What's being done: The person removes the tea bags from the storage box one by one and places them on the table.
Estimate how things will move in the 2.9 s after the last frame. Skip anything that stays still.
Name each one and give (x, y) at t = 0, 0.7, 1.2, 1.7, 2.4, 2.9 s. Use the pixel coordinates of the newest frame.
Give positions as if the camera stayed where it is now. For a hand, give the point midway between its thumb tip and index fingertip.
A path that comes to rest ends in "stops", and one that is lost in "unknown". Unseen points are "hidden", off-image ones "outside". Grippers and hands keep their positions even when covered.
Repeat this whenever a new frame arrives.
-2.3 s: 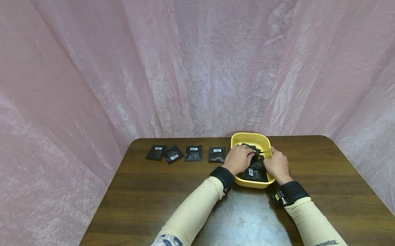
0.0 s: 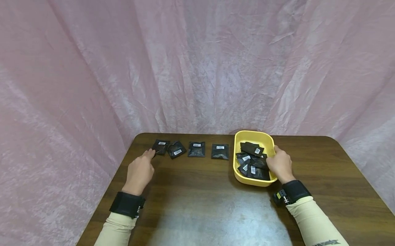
left hand: (150, 155) (151, 171) (156, 169) (155, 169) (160, 163) (204, 154)

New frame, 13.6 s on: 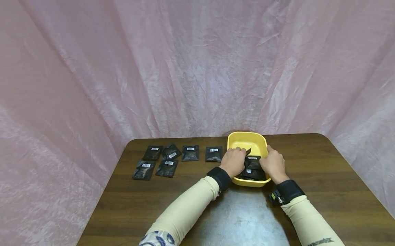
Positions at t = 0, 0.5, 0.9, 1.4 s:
black tea bag with white label: (248, 152) (248, 149) (245, 146) (237, 147)
left hand: (240, 158) (243, 153) (241, 149) (232, 149)

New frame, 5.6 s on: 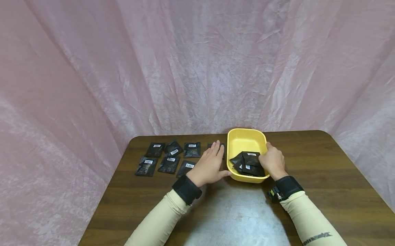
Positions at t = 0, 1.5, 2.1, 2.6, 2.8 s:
left hand: (225, 159) (249, 161) (248, 161) stops

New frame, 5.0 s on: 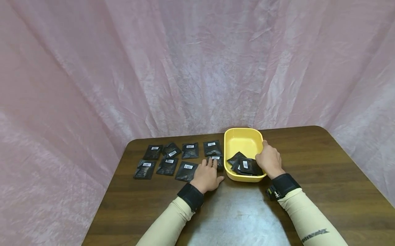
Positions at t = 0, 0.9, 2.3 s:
left hand: (218, 167) (218, 168) (239, 161)

